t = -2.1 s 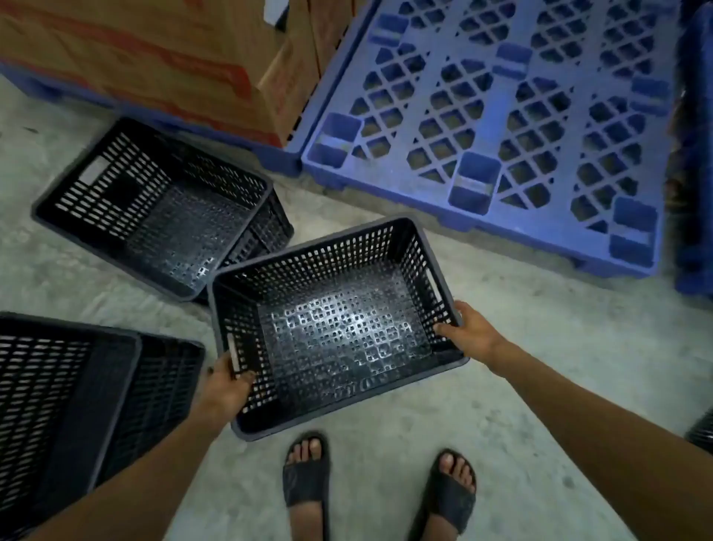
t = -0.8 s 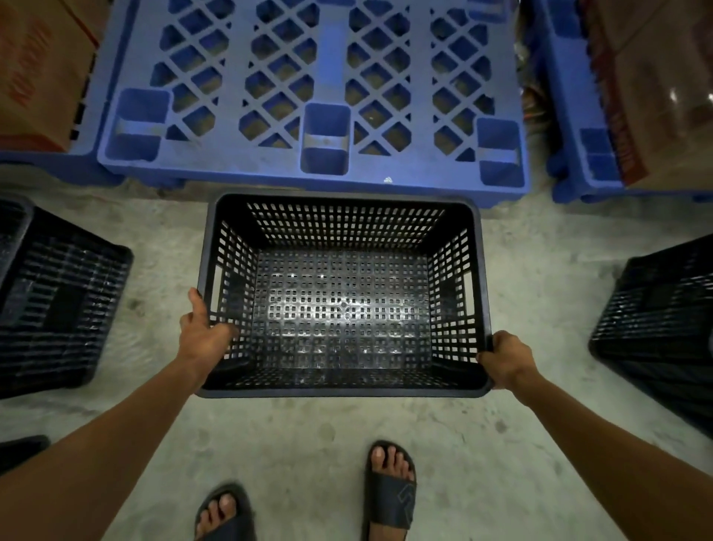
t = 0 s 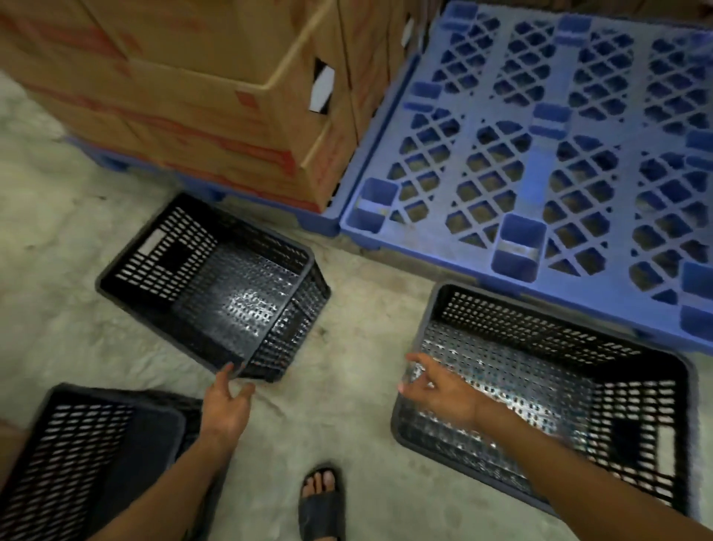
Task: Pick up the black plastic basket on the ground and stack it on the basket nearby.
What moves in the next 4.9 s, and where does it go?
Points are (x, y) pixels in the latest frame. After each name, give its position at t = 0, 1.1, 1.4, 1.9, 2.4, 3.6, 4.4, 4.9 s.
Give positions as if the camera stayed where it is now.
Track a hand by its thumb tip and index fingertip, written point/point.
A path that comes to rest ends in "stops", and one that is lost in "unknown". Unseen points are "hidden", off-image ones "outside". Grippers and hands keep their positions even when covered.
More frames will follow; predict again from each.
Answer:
black plastic basket: (217, 284) (253, 298) (263, 263) (476, 329) (520, 355) (516, 372) (506, 364) (506, 364)
left hand: (252, 390)/(233, 372) (157, 319)/(161, 340) (108, 268)/(93, 288) (433, 396)/(375, 368) (500, 466)/(429, 445) (412, 406)/(395, 394) (487, 300)/(463, 237) (479, 332)/(454, 272)
right hand: (398, 385)/(403, 357) (276, 319)/(273, 310) (322, 315)/(319, 302) outside outside outside outside outside

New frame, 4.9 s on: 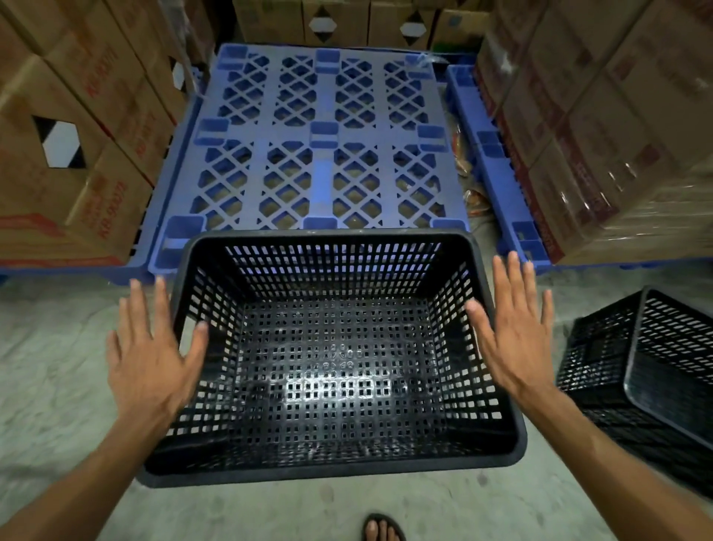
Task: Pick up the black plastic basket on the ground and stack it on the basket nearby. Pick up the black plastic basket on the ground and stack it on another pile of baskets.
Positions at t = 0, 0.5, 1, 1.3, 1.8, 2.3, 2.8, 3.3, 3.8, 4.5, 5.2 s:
black plastic basket: outside outside outside outside outside outside outside (75, 324) (324, 302) stops
left hand: (206, 327)/(163, 285) (156, 394)/(117, 355) outside outside outside outside unknown
right hand: (467, 307)/(497, 267) (322, 363)/(325, 323) outside outside outside outside outside (496, 413)/(477, 348) (680, 403)/(702, 380) (686, 405)/(683, 363) (639, 372)/outside

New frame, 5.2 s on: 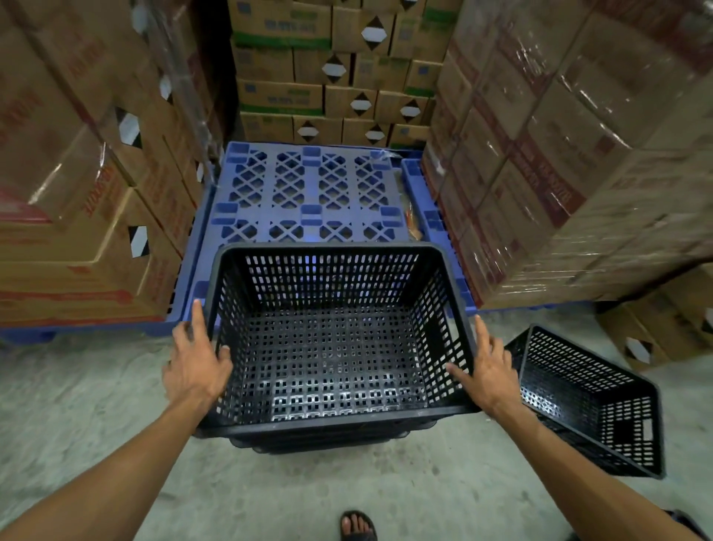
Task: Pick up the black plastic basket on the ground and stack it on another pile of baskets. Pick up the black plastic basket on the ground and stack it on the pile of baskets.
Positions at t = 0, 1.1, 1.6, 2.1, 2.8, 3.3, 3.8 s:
black plastic basket: (336, 344) (437, 503) stops
left hand: (227, 348)/(199, 303) (243, 350)/(206, 299) (400, 373)/(389, 335) outside outside outside outside
right hand: (446, 365)/(478, 321) (436, 318)/(449, 288) (555, 422)/(556, 397) outside outside outside outside

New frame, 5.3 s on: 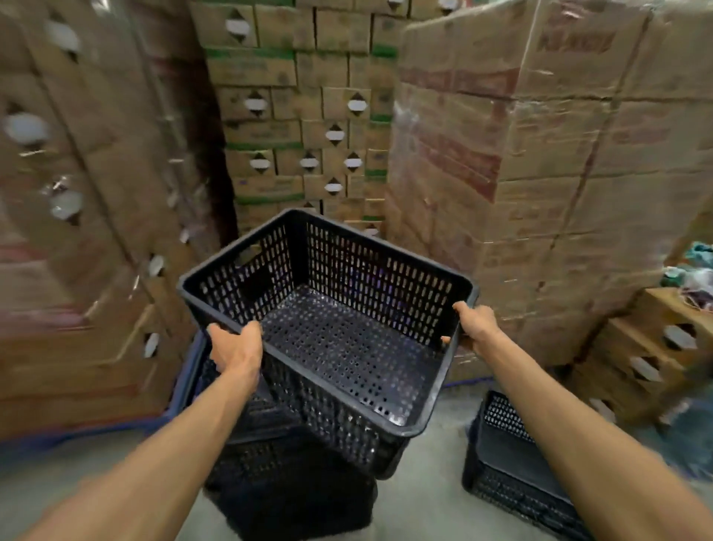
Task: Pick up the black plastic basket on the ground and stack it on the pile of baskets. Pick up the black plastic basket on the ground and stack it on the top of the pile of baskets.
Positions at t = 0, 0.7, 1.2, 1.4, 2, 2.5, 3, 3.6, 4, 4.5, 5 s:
black plastic basket: (334, 335) (288, 336) (282, 335) (278, 336) (280, 336) (284, 344) stops
left hand: (252, 325)/(210, 326) (247, 331)/(237, 348) (277, 356)/(245, 368) (267, 356)/(238, 363) (246, 308)/(231, 329) (191, 301)/(162, 280) (186, 298)/(155, 275) (271, 269)/(259, 248) (443, 276)/(440, 258) (518, 385)/(508, 386) (495, 434)/(478, 420)
right hand: (452, 306)/(454, 315) (379, 291)/(386, 279) (375, 279)/(381, 265) (376, 280)/(380, 268) (353, 274)/(370, 258) (337, 277)/(352, 259) (344, 284)/(365, 265) (382, 262)/(379, 266) (513, 312)/(508, 317) (628, 420)/(625, 423) (602, 489)/(623, 495)

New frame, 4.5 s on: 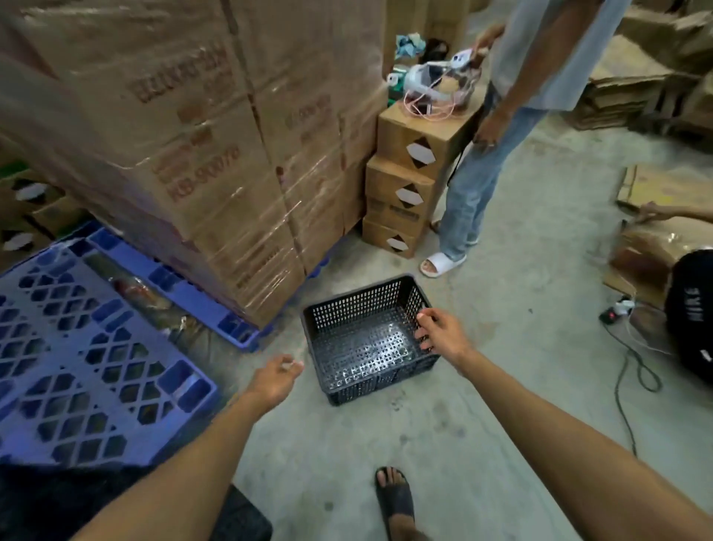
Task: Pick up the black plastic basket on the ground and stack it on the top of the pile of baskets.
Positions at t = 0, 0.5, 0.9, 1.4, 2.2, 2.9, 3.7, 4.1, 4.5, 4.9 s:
black plastic basket: (370, 340) (370, 340) (374, 345) (353, 306) (169, 127) hidden hidden hidden hidden hidden
left hand: (303, 364)/(296, 366) (330, 363)/(310, 358) (318, 389)/(314, 375) (260, 350)/(256, 341) unknown
right hand: (420, 318)/(419, 318) (424, 337)/(437, 326) (441, 343)/(446, 341) (453, 292)/(459, 294) outside unknown

